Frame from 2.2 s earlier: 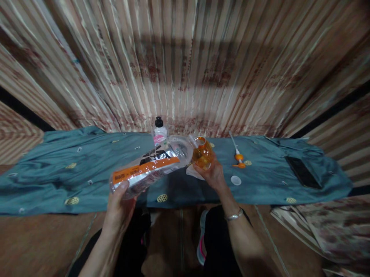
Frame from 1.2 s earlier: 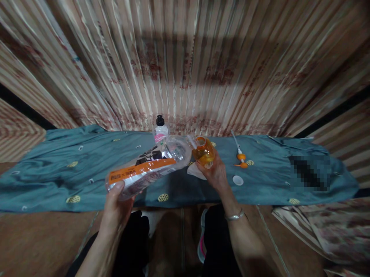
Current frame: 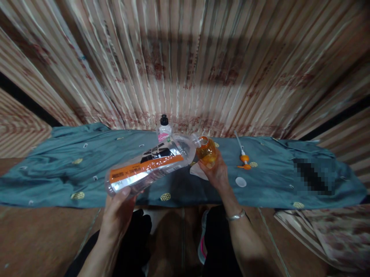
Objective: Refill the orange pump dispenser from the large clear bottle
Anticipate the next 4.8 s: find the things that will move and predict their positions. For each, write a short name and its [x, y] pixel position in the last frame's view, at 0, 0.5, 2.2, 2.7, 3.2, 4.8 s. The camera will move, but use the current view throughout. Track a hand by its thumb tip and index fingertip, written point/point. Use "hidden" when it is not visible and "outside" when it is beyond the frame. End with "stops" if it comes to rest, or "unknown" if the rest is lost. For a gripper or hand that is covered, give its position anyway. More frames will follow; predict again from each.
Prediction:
large clear bottle with orange label: [151, 165] [156, 169] hidden hidden [152, 175] [152, 174]
left hand: [131, 183]/[130, 166] [141, 189]/[133, 172] unknown

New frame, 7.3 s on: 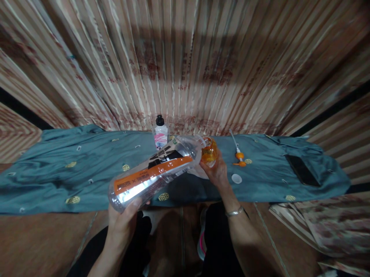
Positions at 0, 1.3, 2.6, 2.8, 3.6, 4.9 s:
large clear bottle with orange label: [156, 172] [148, 176] stops

